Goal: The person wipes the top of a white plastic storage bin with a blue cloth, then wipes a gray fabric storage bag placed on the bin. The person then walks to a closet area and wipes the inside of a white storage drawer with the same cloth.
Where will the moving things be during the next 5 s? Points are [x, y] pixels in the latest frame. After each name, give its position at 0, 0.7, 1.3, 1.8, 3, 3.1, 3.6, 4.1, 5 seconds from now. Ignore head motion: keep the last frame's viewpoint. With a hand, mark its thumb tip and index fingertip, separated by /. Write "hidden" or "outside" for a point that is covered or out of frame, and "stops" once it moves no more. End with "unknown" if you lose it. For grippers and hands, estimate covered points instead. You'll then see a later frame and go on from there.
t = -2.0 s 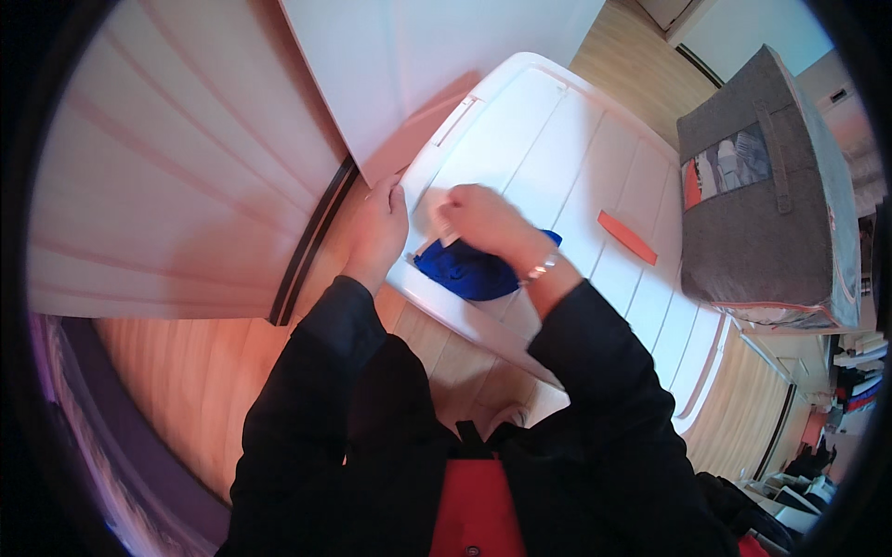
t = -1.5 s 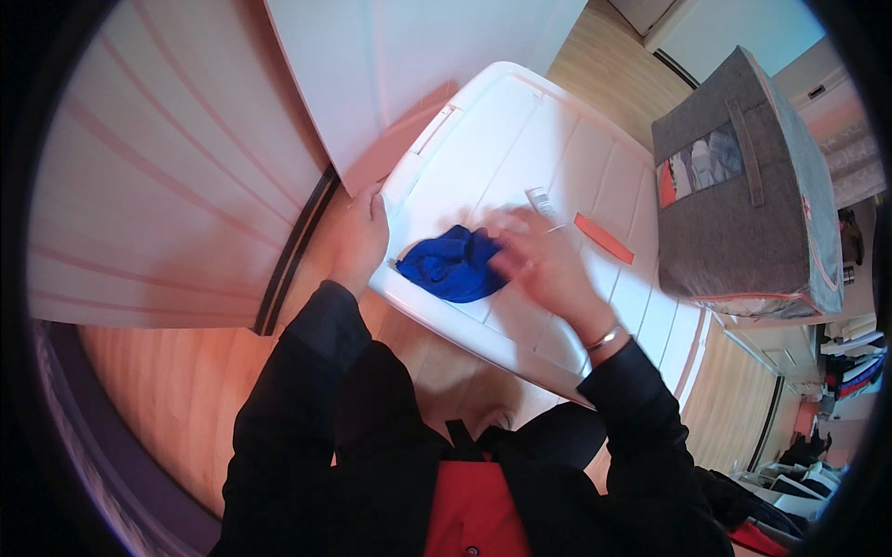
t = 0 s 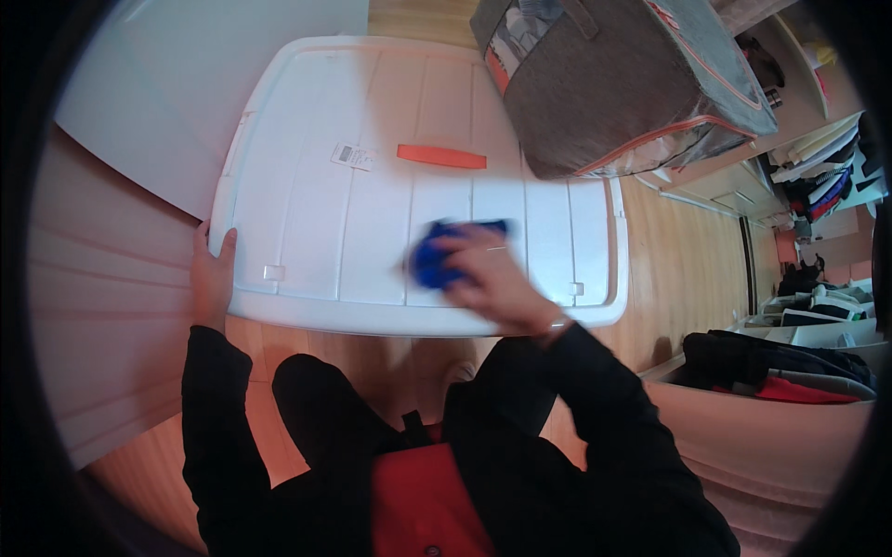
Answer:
blue cloth: [446, 252] [574, 252] [532, 288] [555, 276] [591, 250] [539, 238] [624, 301] [538, 301] [480, 227]
left hand: [227, 229]/[213, 220] [220, 233]/[210, 222] [222, 242]/[214, 231] [227, 242]/[218, 230] [330, 273]/[319, 237] [328, 274]/[318, 236] [327, 281]/[317, 242] [323, 283]/[312, 243] [315, 268]/[308, 229]
right hand: [461, 290]/[458, 271] [562, 274]/[565, 264] [529, 309]/[527, 300] [561, 293]/[560, 288] [594, 275]/[588, 266] [536, 282]/[531, 255] [614, 310]/[611, 313] [521, 343]/[514, 321] [485, 228]/[490, 222]

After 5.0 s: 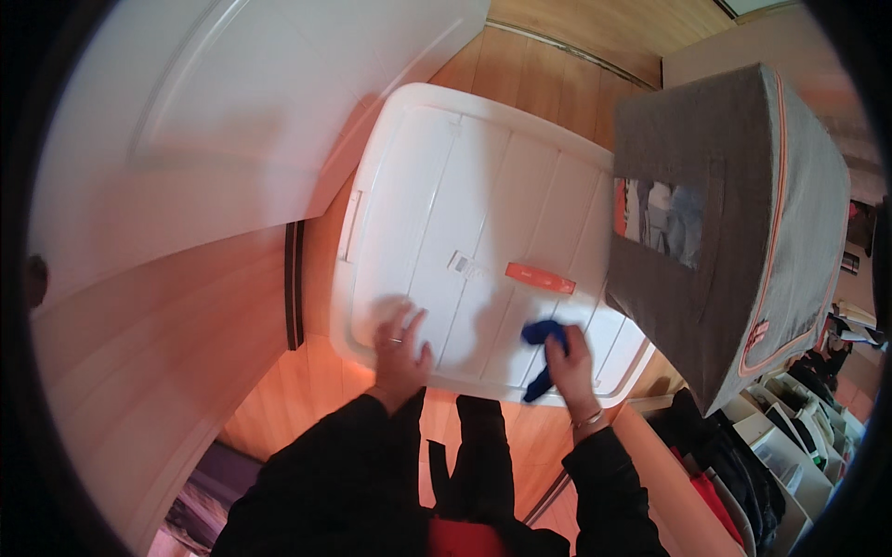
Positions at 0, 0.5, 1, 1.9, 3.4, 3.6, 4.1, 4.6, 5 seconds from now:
blue cloth: [546, 348] [537, 122] [601, 150] [370, 250] [384, 191] [382, 228] [399, 211] [362, 297] [447, 354]
left hand: [421, 338]/[418, 307] [369, 228]/[356, 223] [373, 232]/[358, 225] [314, 266]/[315, 254] [359, 317]/[372, 314] [357, 316]/[369, 313] [359, 319]/[372, 320] [341, 325]/[360, 316] [317, 317]/[327, 310]
right hand: [551, 342]/[557, 331] [507, 138]/[527, 120] [591, 159]/[602, 152] [355, 283]/[349, 274] [395, 218]/[388, 207] [395, 245]/[387, 232] [411, 234]/[397, 219] [359, 312]/[348, 295] [453, 381]/[436, 371]

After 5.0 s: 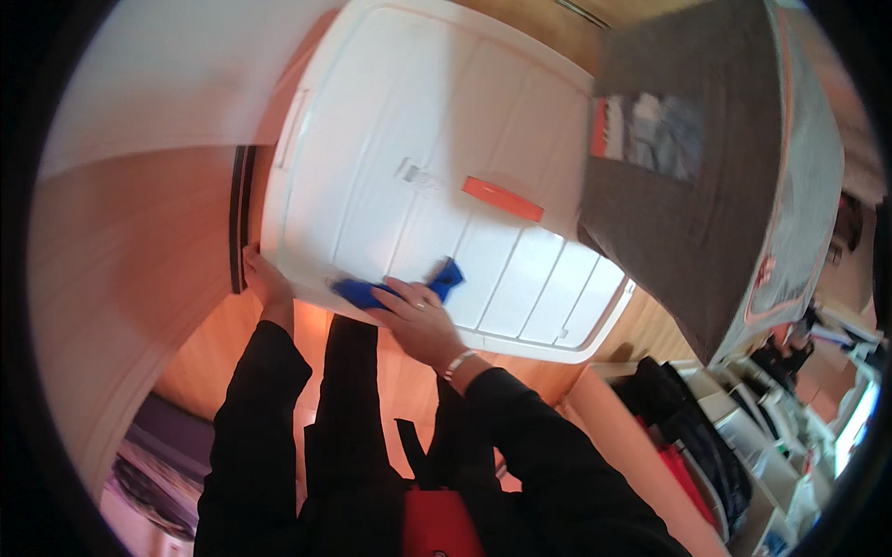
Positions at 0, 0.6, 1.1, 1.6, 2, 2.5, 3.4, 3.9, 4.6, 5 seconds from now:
blue cloth: [390, 290] [527, 283] [579, 300] [595, 287] [553, 337] [536, 314] [772, 313] hidden hidden [664, 354]
gray fabric storage bag: [714, 160] [714, 160] [714, 160] [714, 160] [714, 160] [714, 160] [754, 177] [744, 182] [520, 214] [481, 197]
small white barcode label: [414, 174] [408, 160] [430, 236] [428, 432] [414, 440] [384, 417] [565, 300] [720, 157] hidden hidden
left hand: [250, 247]/[262, 241] [379, 160]/[386, 136] [394, 235]/[396, 222] [409, 421]/[407, 421] [403, 426]/[402, 426] [378, 405]/[382, 397] [702, 136]/[656, 108] [670, 121]/[631, 120] [242, 75]/[236, 98] [167, 143]/[153, 143]
right hand: [396, 323]/[377, 310] [505, 303]/[509, 295] [574, 328]/[582, 314] [590, 308]/[589, 297] [552, 322]/[552, 319] [520, 328]/[521, 318] [790, 268]/[783, 265] [794, 252]/[781, 259] [656, 377]/[632, 391] [663, 372]/[634, 381]

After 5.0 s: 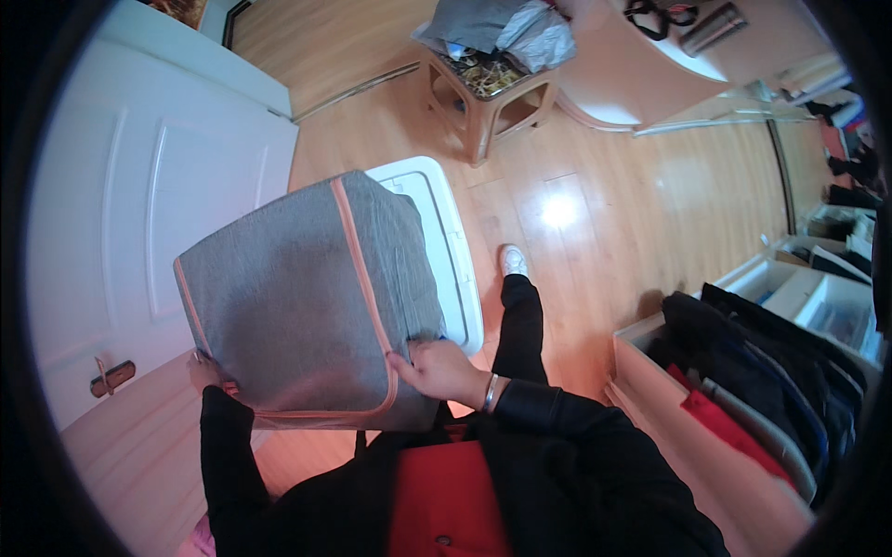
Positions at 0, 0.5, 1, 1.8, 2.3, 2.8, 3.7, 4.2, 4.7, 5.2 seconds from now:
blue cloth: [440, 338] [458, 190] [439, 200] [443, 236] [437, 235] [445, 247] [563, 313] [476, 334] [467, 333] [459, 245]
gray fabric storage bag: [309, 304] [328, 313] stops
small white barcode label: hidden [391, 289] [393, 272] [372, 247] [357, 241] [366, 245] [369, 235] [364, 232] [365, 238] [378, 249]
left hand: [202, 344]/[200, 345] [382, 284]/[385, 244] [387, 267]/[392, 231] [386, 236]/[384, 210] [370, 233]/[364, 202] [378, 233]/[374, 212] [374, 228]/[372, 207] [372, 223]/[370, 202] [373, 225]/[373, 201] [383, 233]/[384, 209]
right hand: [395, 358]/[421, 369] [457, 169]/[455, 169] [440, 243]/[442, 245] [446, 267]/[439, 257] [446, 258]/[440, 249] [454, 273]/[445, 261] [545, 278]/[542, 282] [462, 354]/[462, 341] [459, 354]/[460, 340] [445, 247]/[449, 230]

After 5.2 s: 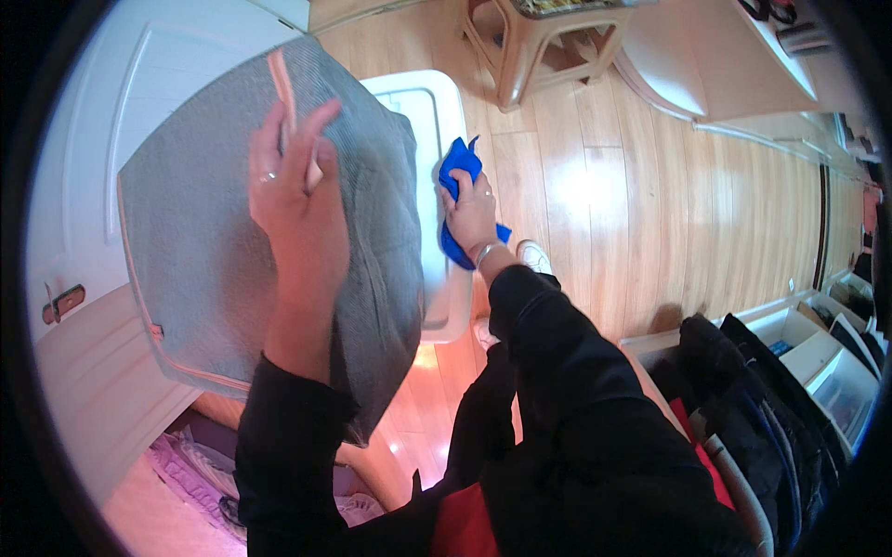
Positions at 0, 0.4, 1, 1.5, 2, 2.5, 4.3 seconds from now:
blue cloth: [461, 195] [451, 154] [365, 106] [458, 108] [513, 252] [396, 109] [469, 191]
small white barcode label: [312, 171] [329, 229] [362, 235] [388, 240] [369, 243] [349, 268] [310, 246]
left hand: [323, 145]/[332, 109] [338, 215]/[349, 165] [404, 262]/[409, 218] [396, 226]/[401, 184] [383, 218]/[382, 182] [366, 251]/[366, 214] [316, 234]/[322, 184]
right hand: [443, 195]/[452, 174] [437, 163]/[436, 142] [371, 123]/[360, 121] [465, 132]/[451, 123] [483, 227]/[480, 236] [411, 128]/[398, 113] [466, 232]/[457, 210]

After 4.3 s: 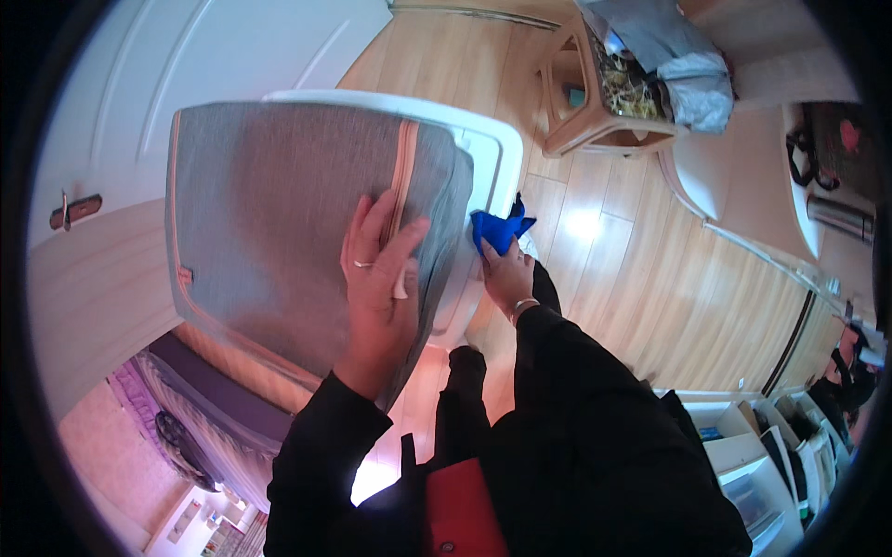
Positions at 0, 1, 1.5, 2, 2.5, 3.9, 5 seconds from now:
blue cloth: [499, 230] [425, 378] [547, 355] [455, 296] [437, 336] [584, 349] [275, 516]
left hand: [403, 274]/[424, 244] [346, 430]/[355, 422] [360, 439]/[368, 430] [362, 450]/[371, 446] [312, 434]/[320, 432] [365, 419]/[377, 420] [277, 468]/[289, 478]
right hand: [485, 262]/[483, 241] [443, 394]/[446, 383] [557, 332]/[552, 326] [476, 275]/[481, 249] [418, 336]/[420, 319] [612, 336]/[597, 333] [268, 522]/[264, 504]

